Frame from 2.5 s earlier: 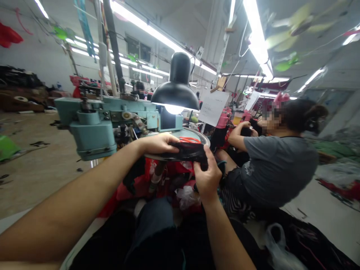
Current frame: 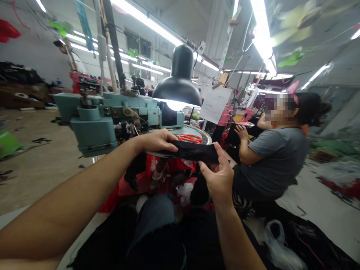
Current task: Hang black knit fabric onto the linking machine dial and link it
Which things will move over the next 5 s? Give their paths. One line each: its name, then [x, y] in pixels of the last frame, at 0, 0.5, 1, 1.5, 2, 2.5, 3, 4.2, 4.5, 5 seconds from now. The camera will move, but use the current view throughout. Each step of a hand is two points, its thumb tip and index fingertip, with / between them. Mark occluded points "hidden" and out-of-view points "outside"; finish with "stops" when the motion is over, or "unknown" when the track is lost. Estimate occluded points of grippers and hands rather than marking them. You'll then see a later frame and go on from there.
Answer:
black knit fabric strip: [192, 151] [191, 144] [194, 148] [198, 148] [195, 144] [201, 144] [205, 148] [202, 144] [195, 145] [200, 141]
left hand: [178, 154]/[179, 153] [182, 151]/[185, 151] [184, 151]/[188, 150] [188, 151]/[193, 149] [191, 149]/[194, 149] [193, 148]/[196, 147] [195, 150]/[195, 149] [194, 147]/[195, 147] [196, 139]/[195, 140] [196, 147]/[193, 149]
right hand: [200, 160]/[215, 143] [195, 153]/[206, 133] [202, 156]/[215, 138] [206, 155]/[221, 136] [201, 151]/[208, 134] [210, 151]/[220, 137] [215, 155]/[226, 136] [209, 151]/[218, 136] [201, 152]/[206, 135] [206, 146]/[214, 130]

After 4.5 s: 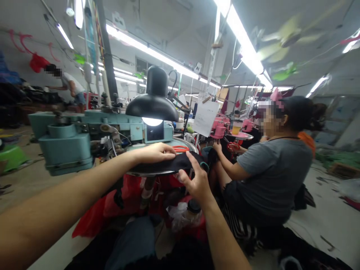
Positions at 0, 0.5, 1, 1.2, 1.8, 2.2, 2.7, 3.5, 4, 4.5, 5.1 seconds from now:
black knit fabric strip: [175, 163] [179, 159] [178, 163] [177, 161] [180, 165] [179, 163] [182, 166] [183, 160] [187, 162] stops
left hand: [176, 156]/[178, 156] [173, 166]/[173, 167] [171, 166]/[174, 166] [170, 170]/[172, 169] [170, 170]/[169, 170] [169, 167]/[170, 167] [171, 170]/[169, 171] [177, 166]/[176, 166] [177, 164]/[178, 165] [183, 165]/[179, 165] [183, 166]/[181, 165]
right hand: [181, 171]/[187, 152] [186, 164]/[197, 146] [185, 173]/[192, 156] [182, 171]/[194, 149] [189, 174]/[206, 154] [184, 173]/[195, 153] [193, 176]/[210, 155] [190, 165]/[202, 147] [196, 169]/[211, 151] [194, 164]/[207, 144] [197, 165]/[209, 146]

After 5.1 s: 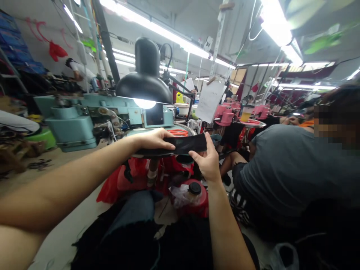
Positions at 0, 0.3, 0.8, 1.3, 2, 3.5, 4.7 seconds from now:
black knit fabric strip: [182, 146] [185, 146] [185, 147] [183, 146] [172, 145] [185, 145] [186, 144]
right hand: [190, 151]/[206, 132] [195, 153]/[210, 135] [197, 156]/[211, 137] [196, 154]/[209, 137] [185, 150]/[190, 133] [197, 151]/[210, 134] [196, 148]/[207, 132]

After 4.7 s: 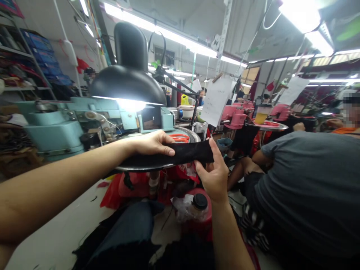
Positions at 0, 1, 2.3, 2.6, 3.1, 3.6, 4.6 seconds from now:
black knit fabric strip: [183, 154] [169, 157] [180, 150] [183, 153] [182, 155] [180, 150] [184, 151]
right hand: [195, 160]/[211, 138] [186, 163]/[181, 144] [190, 158]/[198, 134] [197, 162]/[215, 138] [198, 165]/[215, 141] [192, 158]/[204, 135] [196, 156]/[211, 132]

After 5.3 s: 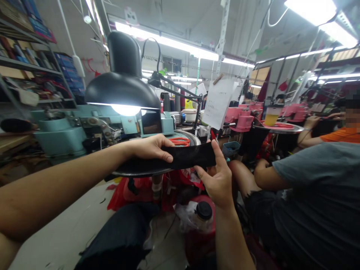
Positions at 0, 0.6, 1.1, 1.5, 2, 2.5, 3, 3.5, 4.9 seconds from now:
black knit fabric strip: [180, 157] [181, 158] [179, 155] [187, 152] [180, 152] [194, 150] stops
left hand: [174, 163]/[176, 162] [175, 163]/[178, 162] [176, 158]/[183, 155] [184, 160]/[182, 160] [185, 153]/[187, 154] [193, 157]/[188, 156] [187, 159]/[181, 158] [190, 158]/[182, 159] [192, 154]/[187, 156]
right hand: [196, 167]/[213, 141] [197, 165]/[213, 142] [196, 160]/[204, 140] [200, 157]/[215, 134] [196, 156]/[197, 140] [210, 156]/[229, 135] [198, 156]/[215, 131] [200, 155]/[216, 133] [205, 156]/[220, 133]

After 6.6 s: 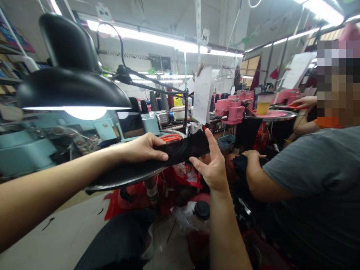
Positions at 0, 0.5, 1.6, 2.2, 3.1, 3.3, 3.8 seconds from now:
black knit fabric strip: [173, 154] [172, 152] [174, 151] [166, 156] [173, 145] [177, 148] [177, 147]
left hand: [170, 160]/[165, 162] [171, 158]/[168, 160] [173, 156]/[173, 158] [174, 154]/[175, 154] [176, 155]/[172, 155] [174, 157]/[174, 157] [175, 154]/[173, 155]
right hand: [188, 157]/[204, 129] [187, 155]/[201, 129] [191, 154]/[206, 129] [182, 154]/[184, 132] [188, 148]/[198, 125] [194, 150]/[207, 126] [191, 149]/[205, 127]

